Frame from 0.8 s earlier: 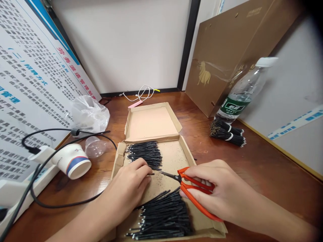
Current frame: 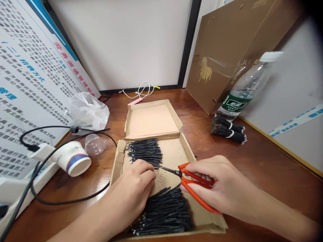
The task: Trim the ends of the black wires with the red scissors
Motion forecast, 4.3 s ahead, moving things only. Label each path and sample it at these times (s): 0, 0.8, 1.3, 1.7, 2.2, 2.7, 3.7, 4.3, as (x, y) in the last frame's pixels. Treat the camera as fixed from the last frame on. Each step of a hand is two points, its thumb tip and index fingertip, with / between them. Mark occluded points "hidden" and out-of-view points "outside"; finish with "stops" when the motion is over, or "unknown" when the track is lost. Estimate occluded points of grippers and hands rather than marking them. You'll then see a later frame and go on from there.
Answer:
red-handled scissors: (189, 179) (189, 178) (190, 178) (190, 177) (189, 176) (189, 177) (190, 186) (190, 188)
short black wire: hidden hidden (155, 178) (154, 177) (157, 191) (152, 178) (153, 181) (154, 181)
left hand: (152, 177)/(158, 186) (155, 199)/(159, 205) (159, 179)/(156, 192) (155, 175)/(154, 192) (155, 188)/(159, 200) (151, 177)/(158, 184) (158, 180)/(159, 191) (160, 179)/(161, 195)
right hand: (184, 180)/(185, 183) (185, 180)/(187, 184) (186, 181)/(190, 186) (184, 181)/(191, 186) (185, 179)/(187, 182) (185, 178)/(186, 181) (185, 186)/(199, 196) (187, 187)/(202, 201)

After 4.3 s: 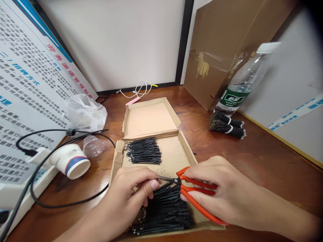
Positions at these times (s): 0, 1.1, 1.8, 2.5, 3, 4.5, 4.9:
right hand: (185, 186)/(201, 199) (187, 188)/(201, 200) (188, 186)/(198, 198) (189, 186)/(193, 196) (189, 184)/(199, 198) (189, 186)/(196, 198) (189, 185)/(196, 198)

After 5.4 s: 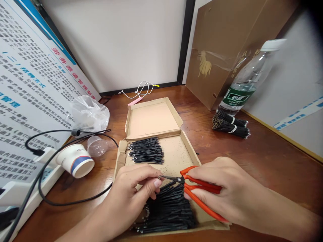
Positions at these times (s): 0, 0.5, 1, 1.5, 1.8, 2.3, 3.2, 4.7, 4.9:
red-handled scissors: (192, 185) (192, 185) (192, 175) (192, 174) stops
short black wire: (155, 180) (155, 180) (147, 173) (151, 167) stops
short black wire: hidden hidden hidden hidden hidden hidden hidden (161, 183) (157, 175)
left hand: (160, 178)/(162, 192) (159, 178)/(163, 188) (150, 172)/(152, 177) (154, 175)/(157, 182) (156, 176)/(159, 184) (146, 181)/(158, 191) (155, 191)/(157, 197) (152, 182)/(153, 191) (153, 175)/(154, 183)
right hand: (191, 184)/(194, 194) (190, 184)/(193, 193) (187, 176)/(187, 178) (187, 175)/(186, 177) (187, 173)/(187, 177) (188, 173)/(187, 177) (187, 173)/(188, 178) (187, 172)/(186, 177) (188, 171)/(187, 174)

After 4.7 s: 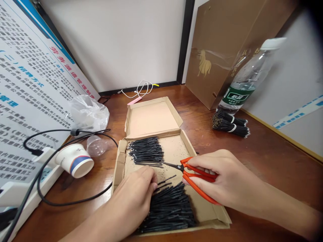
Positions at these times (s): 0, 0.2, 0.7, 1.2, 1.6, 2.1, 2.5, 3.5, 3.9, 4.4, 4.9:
red-handled scissors: (191, 172) (192, 171) (190, 175) (190, 181) (190, 184) stops
short black wire: (161, 183) (157, 174) (154, 175) (155, 178) stops
left hand: (152, 182)/(153, 191) (153, 175)/(154, 182) (156, 174)/(162, 182) (161, 177)/(159, 196) (161, 178)/(160, 196) (160, 175)/(162, 191) (159, 178)/(160, 191) (160, 176)/(163, 191) (162, 178)/(158, 197) (161, 179)/(158, 197) (162, 177)/(161, 195)
right hand: (188, 171)/(187, 176) (188, 171)/(187, 173) (187, 175)/(189, 182) (188, 181)/(208, 193) (188, 183)/(208, 197) (189, 180)/(200, 195) (188, 184)/(196, 194) (189, 181)/(201, 194) (189, 183)/(205, 196) (191, 182)/(200, 196) (194, 181)/(199, 196)

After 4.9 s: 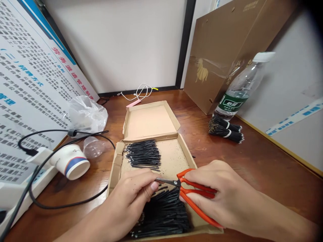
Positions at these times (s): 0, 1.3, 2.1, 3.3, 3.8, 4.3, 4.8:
red-handled scissors: (188, 188) (188, 187) (187, 187) (188, 182) (188, 186) (187, 188) (188, 178)
short black wire: (152, 184) (152, 182) (152, 181) (153, 179) (151, 183) (151, 184) (141, 177)
left hand: (158, 181)/(156, 199) (156, 182)/(164, 188) (157, 180)/(159, 196) (154, 180)/(159, 182) (157, 183)/(157, 188) (158, 183)/(154, 191) (147, 174)/(149, 179)
right hand: (189, 185)/(194, 200) (188, 186)/(195, 200) (187, 186)/(200, 204) (185, 182)/(183, 185) (185, 187)/(192, 198) (185, 187)/(199, 202) (184, 177)/(184, 181)

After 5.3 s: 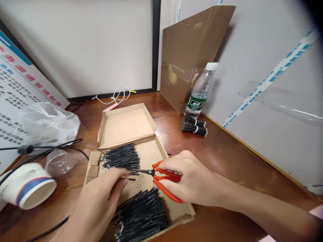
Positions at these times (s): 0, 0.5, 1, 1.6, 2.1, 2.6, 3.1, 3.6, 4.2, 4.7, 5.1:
red-handled scissors: (160, 176) (162, 175) (162, 175) (162, 176) (162, 179) (163, 184) (162, 189) (161, 180) (162, 182) (162, 190) (161, 191)
short black wire: hidden hidden hidden hidden (128, 198) (131, 201) (123, 191) (129, 202) (128, 197) stops
left hand: (124, 178)/(125, 181) (130, 189)/(135, 194) (130, 186)/(136, 192) (132, 203)/(135, 211) (135, 195)/(133, 202) (136, 199)/(133, 205) (130, 187)/(130, 196) (140, 196)/(138, 211) (136, 190)/(135, 201) (137, 192)/(134, 198) (138, 190)/(134, 195)
right hand: (161, 176)/(179, 184) (162, 176)/(177, 185) (162, 175)/(173, 185) (162, 176)/(173, 185) (163, 178)/(171, 187) (162, 185)/(177, 193) (166, 189)/(181, 192) (167, 183)/(182, 185) (163, 185)/(178, 191) (161, 190)/(174, 199) (160, 190)/(176, 200)

